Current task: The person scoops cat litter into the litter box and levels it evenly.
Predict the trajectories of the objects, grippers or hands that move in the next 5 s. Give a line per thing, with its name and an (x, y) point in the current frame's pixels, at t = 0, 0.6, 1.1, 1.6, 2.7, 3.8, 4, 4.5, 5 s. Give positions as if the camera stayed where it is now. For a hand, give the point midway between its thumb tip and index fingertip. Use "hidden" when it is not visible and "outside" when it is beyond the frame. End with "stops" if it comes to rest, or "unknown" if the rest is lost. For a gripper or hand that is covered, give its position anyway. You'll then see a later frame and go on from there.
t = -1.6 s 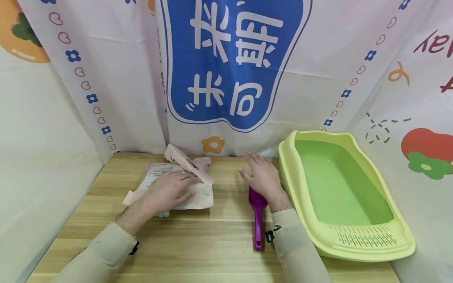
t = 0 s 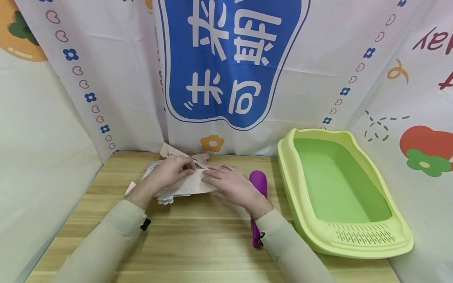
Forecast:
pale pink cat litter bag: (181, 178) (181, 176) (182, 175) (181, 171) (184, 164) (203, 164) stops
white sealing clip: (166, 197) (167, 195) (169, 193) (169, 188) (175, 176) (194, 167) stops
left hand: (188, 171) (188, 169) (188, 168) (188, 165) (178, 177) (191, 167) stops
right hand: (201, 187) (202, 181) (203, 181) (206, 174) (210, 169) (227, 169) (229, 169) (221, 171) (218, 173)

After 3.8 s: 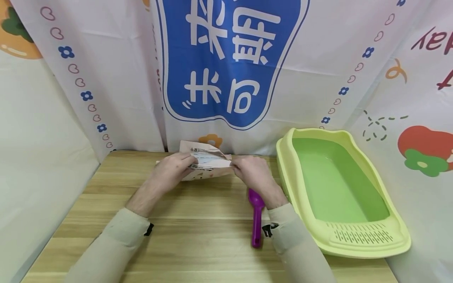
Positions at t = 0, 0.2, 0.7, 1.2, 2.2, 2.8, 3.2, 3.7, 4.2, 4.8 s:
white sealing clip: (193, 167) (193, 167) (193, 170) (191, 169) (181, 170) (168, 165) (158, 158) (146, 157) (135, 165) (131, 171)
left hand: (189, 167) (191, 167) (191, 170) (189, 167) (176, 168) (162, 160) (155, 155) (141, 154) (131, 160) (126, 168)
right hand: (225, 168) (227, 169) (219, 170) stops

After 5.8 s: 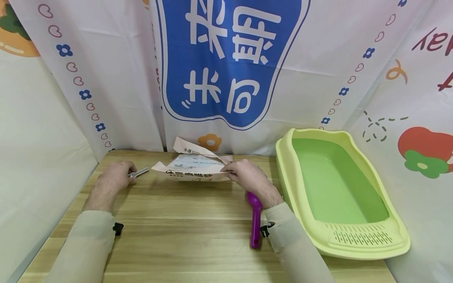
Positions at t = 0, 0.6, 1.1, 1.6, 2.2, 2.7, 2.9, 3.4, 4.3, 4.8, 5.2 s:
left hand: (129, 177) (141, 163) (154, 163) (158, 163) (154, 162) (154, 161) (155, 161) (157, 162) (178, 162) (181, 163) (183, 163)
right hand: (217, 174) (217, 174) (217, 174) (217, 174) (215, 165) (214, 161) (215, 161) (215, 157) (219, 156) stops

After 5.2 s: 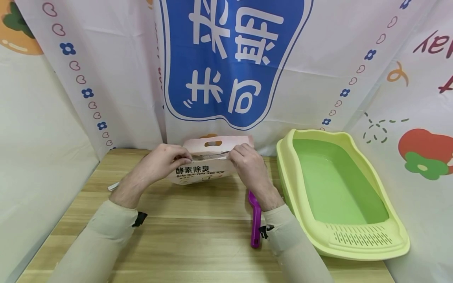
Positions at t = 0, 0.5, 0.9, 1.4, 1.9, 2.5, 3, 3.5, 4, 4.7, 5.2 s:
pale pink cat litter bag: (205, 165) (205, 165) (203, 166) (201, 169) (201, 165) (202, 155) (192, 156) (180, 163) (180, 165) (185, 165) (186, 166)
left hand: (184, 162) (187, 161) (198, 152) (199, 159) (195, 160) (187, 134) (172, 128) (160, 134) (167, 140) (176, 141) (177, 142)
right hand: (222, 158) (223, 157) (223, 158) (222, 159) (221, 158) (223, 160) (216, 164) (213, 162) (216, 165) (224, 176) (232, 192)

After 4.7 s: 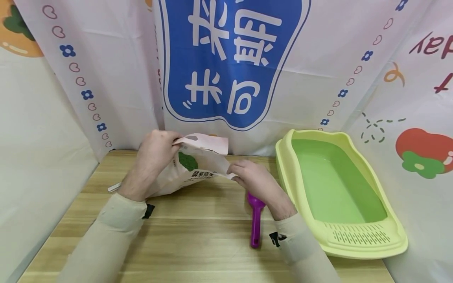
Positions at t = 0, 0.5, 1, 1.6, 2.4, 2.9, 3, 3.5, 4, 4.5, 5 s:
purple plastic scoop: (257, 208) (257, 208) (257, 208) (254, 206) (242, 207) (241, 203) (241, 201) (245, 181) (252, 168) (257, 158) (256, 155)
right hand: (224, 176) (232, 192) (241, 209) (238, 209) (228, 219) (225, 211) (225, 208) (233, 183) (246, 164) (250, 154) (253, 149)

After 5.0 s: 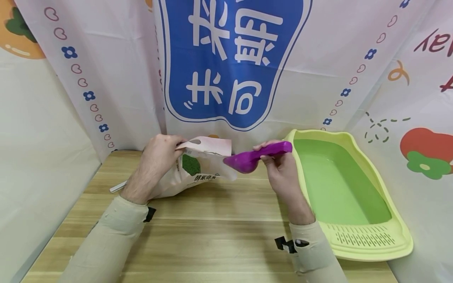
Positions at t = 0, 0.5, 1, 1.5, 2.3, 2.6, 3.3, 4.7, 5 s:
pale pink cat litter bag: (188, 168) (189, 169) (191, 171) (193, 172) (194, 176) (194, 174) (196, 175) (200, 178) (201, 177)
purple plastic scoop: (257, 156) (238, 161) (227, 167) (224, 179) (223, 183) (223, 183) (222, 183) (226, 178) (228, 177)
left hand: (180, 145) (182, 148) (184, 154) (184, 155) (195, 161) (197, 151) (206, 157) (192, 165) (194, 163)
right hand: (254, 150) (234, 156) (222, 162) (218, 176) (217, 181) (216, 181) (216, 181) (226, 169) (229, 169)

